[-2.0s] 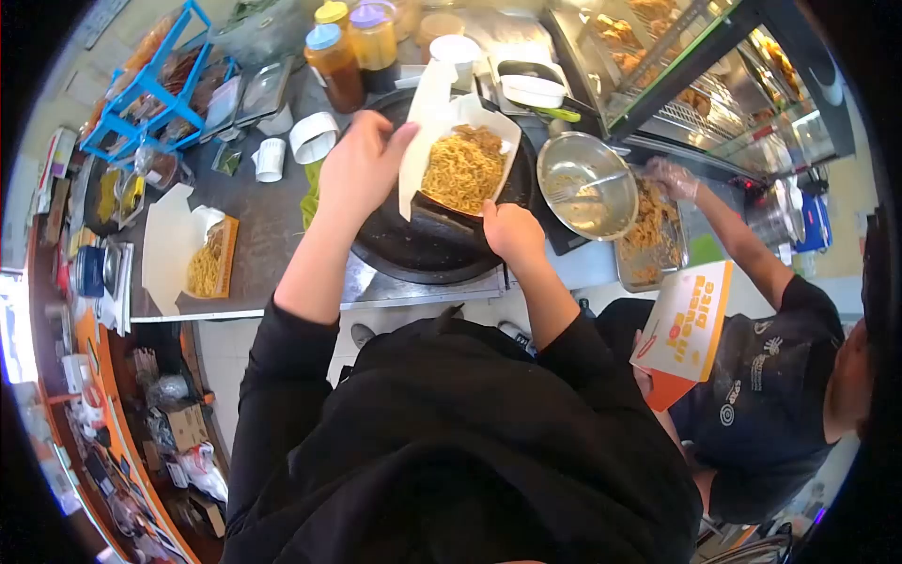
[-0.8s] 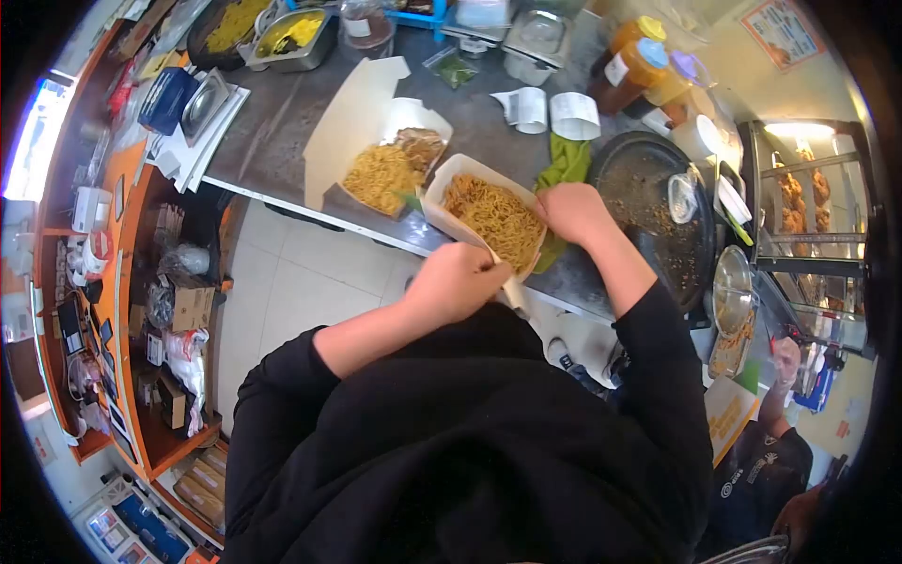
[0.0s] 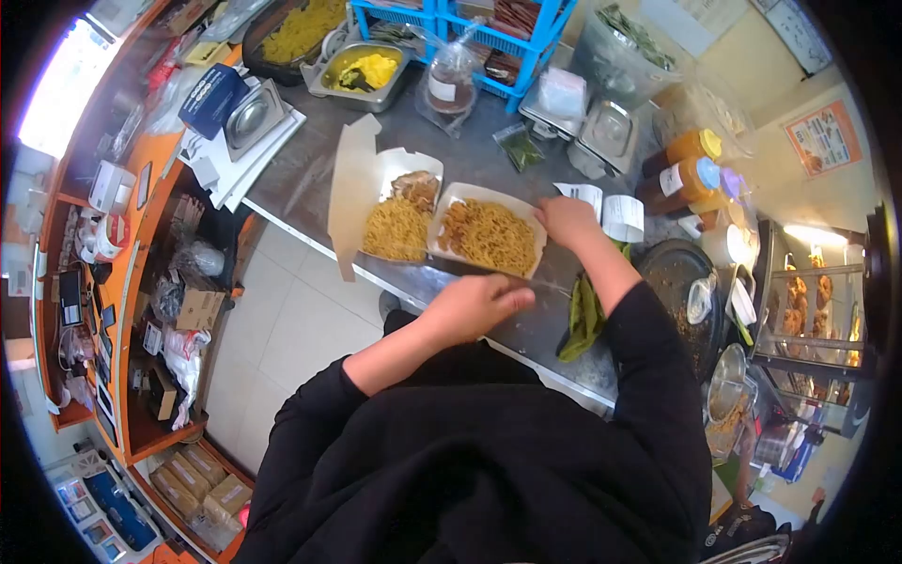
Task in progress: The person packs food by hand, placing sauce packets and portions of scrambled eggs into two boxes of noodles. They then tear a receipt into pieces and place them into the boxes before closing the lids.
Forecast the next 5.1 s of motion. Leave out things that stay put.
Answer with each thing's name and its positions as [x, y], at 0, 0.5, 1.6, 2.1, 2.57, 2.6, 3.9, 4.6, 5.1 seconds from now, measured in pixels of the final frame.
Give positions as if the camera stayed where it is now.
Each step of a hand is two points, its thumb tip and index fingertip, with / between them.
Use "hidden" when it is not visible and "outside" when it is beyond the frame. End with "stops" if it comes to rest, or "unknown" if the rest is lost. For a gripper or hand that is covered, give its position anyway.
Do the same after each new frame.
orange sauce packet: hidden hidden outside [303, 48] [318, 76] [319, 77] [367, 206] [380, 230] [469, 350]
left hand: [526, 296]/[503, 308] [350, 8]/outside outside [318, 1]/[337, 0] [343, 16]/[366, 19] [343, 16]/[364, 21] [373, 204]/[374, 204] [387, 250]/[369, 278] [453, 366]/[488, 302]
right hand: [538, 211]/[549, 213] [597, 250]/[593, 243] [498, 338]/[495, 332] [322, 120]/[377, 65] [343, 109]/[354, 94] [346, 109]/[356, 94] [372, 211]/[382, 206] [375, 271]/[383, 266] [474, 382]/[484, 392]

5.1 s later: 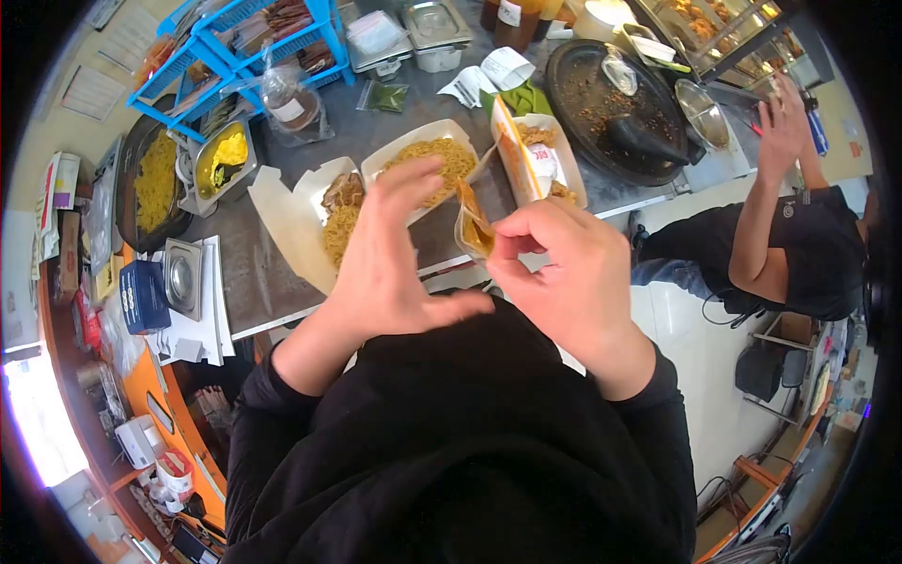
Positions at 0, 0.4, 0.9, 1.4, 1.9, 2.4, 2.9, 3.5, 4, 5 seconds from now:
paper box of noodles with chicken piece: [335, 214] [335, 214] [335, 214] [335, 214] [335, 214] [335, 214] [335, 214] [335, 214] [335, 214] [318, 220]
orange sauce packet: [474, 226] [521, 269] [550, 290] [534, 263] [513, 272] [536, 252] [535, 262] [475, 266] [392, 253] [443, 145]
left hand: [478, 256]/[447, 175] [579, 296]/[559, 232] [601, 292]/[593, 255] [608, 289]/[582, 229] [603, 293]/[594, 235] [606, 271]/[578, 234] [541, 262]/[536, 259] [434, 268]/[424, 258] [310, 244]/[297, 232] [233, 240]/[227, 231]
right hand: [504, 247]/[517, 242] [597, 282]/[621, 286] [575, 416]/[610, 376] [783, 293]/[722, 344] [848, 377]/[789, 409] [618, 274]/[622, 258] [599, 268]/[598, 262] [463, 260]/[459, 249] [341, 241]/[344, 234] [487, 77]/[468, 65]

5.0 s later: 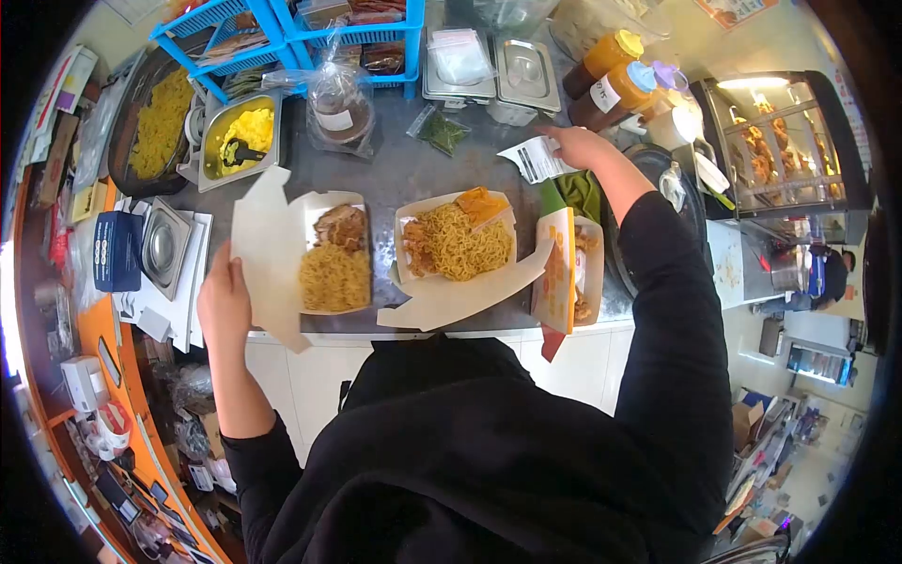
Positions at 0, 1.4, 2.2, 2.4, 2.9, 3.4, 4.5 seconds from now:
paper box of noodles with chicken piece: [333, 257] [250, 267] stops
long printed order receipt: [537, 158] [369, 311] [330, 303] [298, 304] [156, 275] [226, 219] [243, 206]
black serving spoon: hidden [233, 157] [233, 157] [233, 157] [233, 157] [217, 144] [228, 164]
left hand: [235, 261]/[229, 243] [250, 273]/[303, 226] [218, 259]/[310, 194] [202, 257]/[264, 210] [127, 279]/[116, 265] [202, 197]/[213, 208] [221, 187]/[229, 195]
right hand: [555, 155]/[540, 131] [424, 385]/[405, 322] [370, 391]/[356, 325] [345, 378]/[329, 322] [226, 163]/[238, 154] [241, 142]/[249, 139] [236, 162]/[248, 162]

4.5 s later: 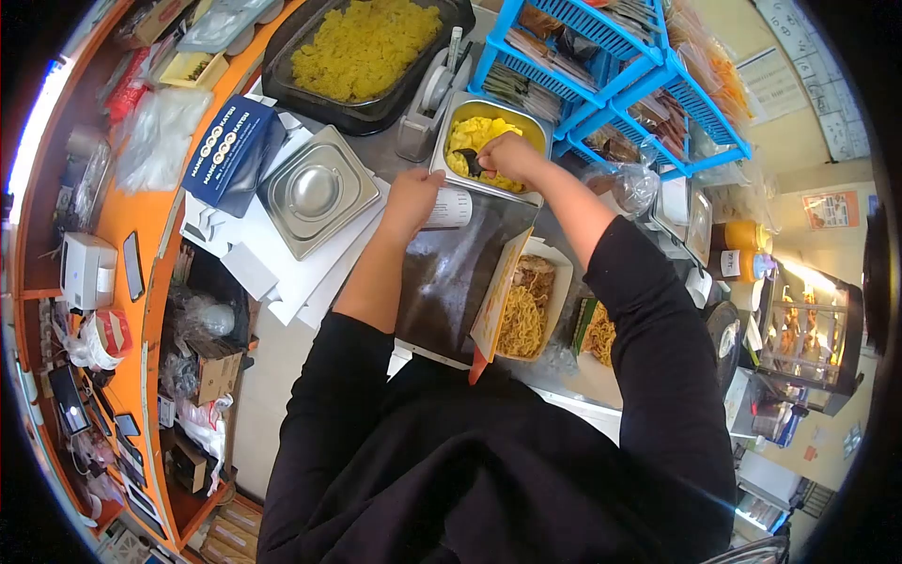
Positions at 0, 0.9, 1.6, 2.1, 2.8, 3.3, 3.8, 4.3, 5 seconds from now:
long printed order receipt: [450, 207] [462, 213] [430, 276] [441, 278] [421, 284] [429, 281] [439, 292] [464, 227] [470, 227]
black serving spoon: [471, 161] [498, 167] [634, 264] [617, 336] [638, 339] [579, 220] [476, 148] [467, 171] [472, 181]
left hand: [440, 174]/[440, 186] [459, 177]/[454, 192] [414, 237]/[426, 246] [421, 234]/[436, 243] [398, 245]/[415, 247] [390, 273]/[408, 237] [403, 289]/[429, 253] [450, 200]/[442, 185] [459, 201]/[447, 186]
right hand: [476, 163]/[484, 170] [500, 161]/[502, 172] [655, 268]/[651, 270] [629, 361]/[626, 359] [642, 363]/[641, 357] [601, 237]/[589, 223] [507, 158]/[499, 153] [481, 172]/[483, 171] [484, 184]/[485, 175]

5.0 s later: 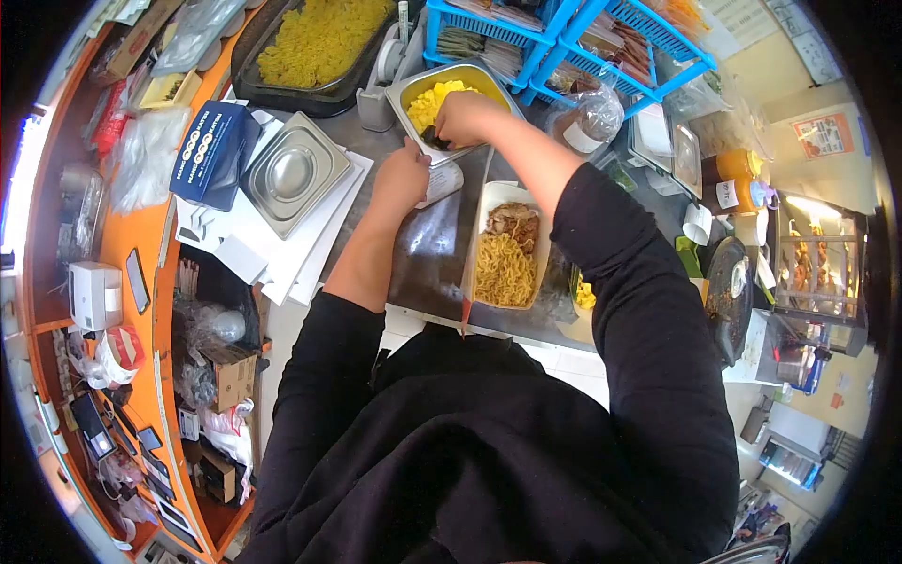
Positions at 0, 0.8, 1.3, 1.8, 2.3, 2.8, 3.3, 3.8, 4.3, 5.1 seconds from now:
long printed order receipt: [443, 182] [387, 222] [418, 236] [453, 283] [317, 217] [309, 170] [364, 172] [421, 171] [425, 170] [414, 180]
black serving spoon: [435, 137] [602, 184] [655, 283] [586, 179] [538, 138] [498, 108] [466, 87] [430, 97] [435, 113] [482, 91]
left hand: [425, 157]/[415, 147] [360, 200]/[358, 176] [390, 223]/[383, 190] [396, 263]/[418, 198] [266, 163]/[303, 118] [268, 111]/[314, 84] [359, 134]/[372, 139] [420, 129]/[420, 137] [425, 132]/[431, 137] [417, 142]/[416, 153]
right hand: [448, 138]/[450, 131] [626, 209]/[617, 192] [664, 299]/[658, 289] [628, 188]/[613, 170] [501, 100]/[499, 98] [481, 107]/[484, 112] [494, 91]/[495, 90] [447, 113]/[446, 111] [455, 119]/[452, 119] [508, 104]/[501, 99]

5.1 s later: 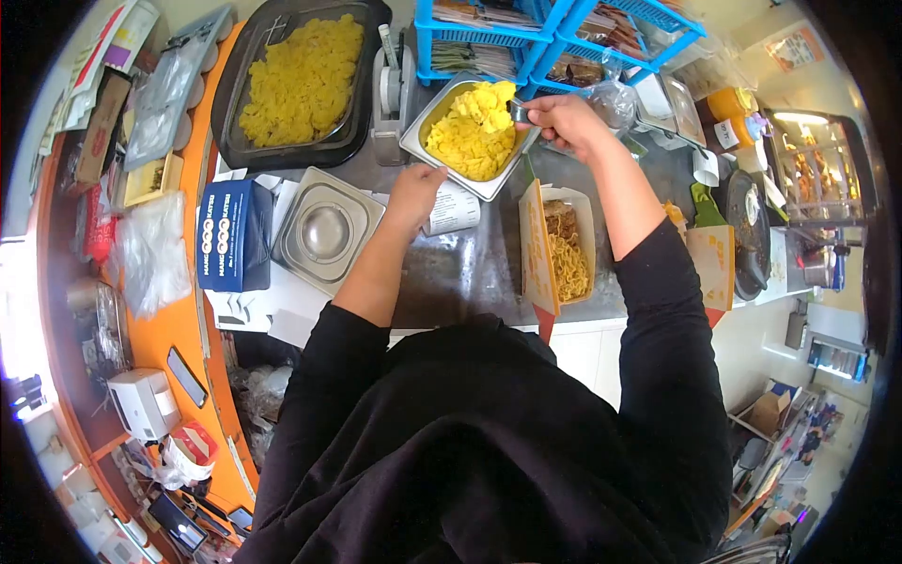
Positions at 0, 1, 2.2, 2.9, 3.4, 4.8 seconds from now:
paper box of noodles with chicken piece: [562, 248] [562, 248] [519, 294] [547, 283] [547, 283] [526, 283]
long printed order receipt: [452, 207] [419, 233] [492, 278] [437, 269] [398, 266] [574, 240]
black serving spoon: [505, 109] [558, 206] hidden [483, 157] stops
steel pan of scrambled eggs: [471, 135] [493, 141] stops
red sambal packet: hidden hidden hidden hidden [665, 45] [496, 266]
left hand: [445, 169]/[445, 179] [402, 194]/[409, 203] [410, 218]/[484, 191] [363, 255]/[399, 205] [339, 273]/[353, 220] [453, 330]/[458, 329]
right hand: [528, 113]/[518, 108] [582, 251]/[580, 233] [558, 326]/[523, 318] [635, 50]/[632, 44] [681, 47]/[677, 39] [575, 231]/[578, 228]

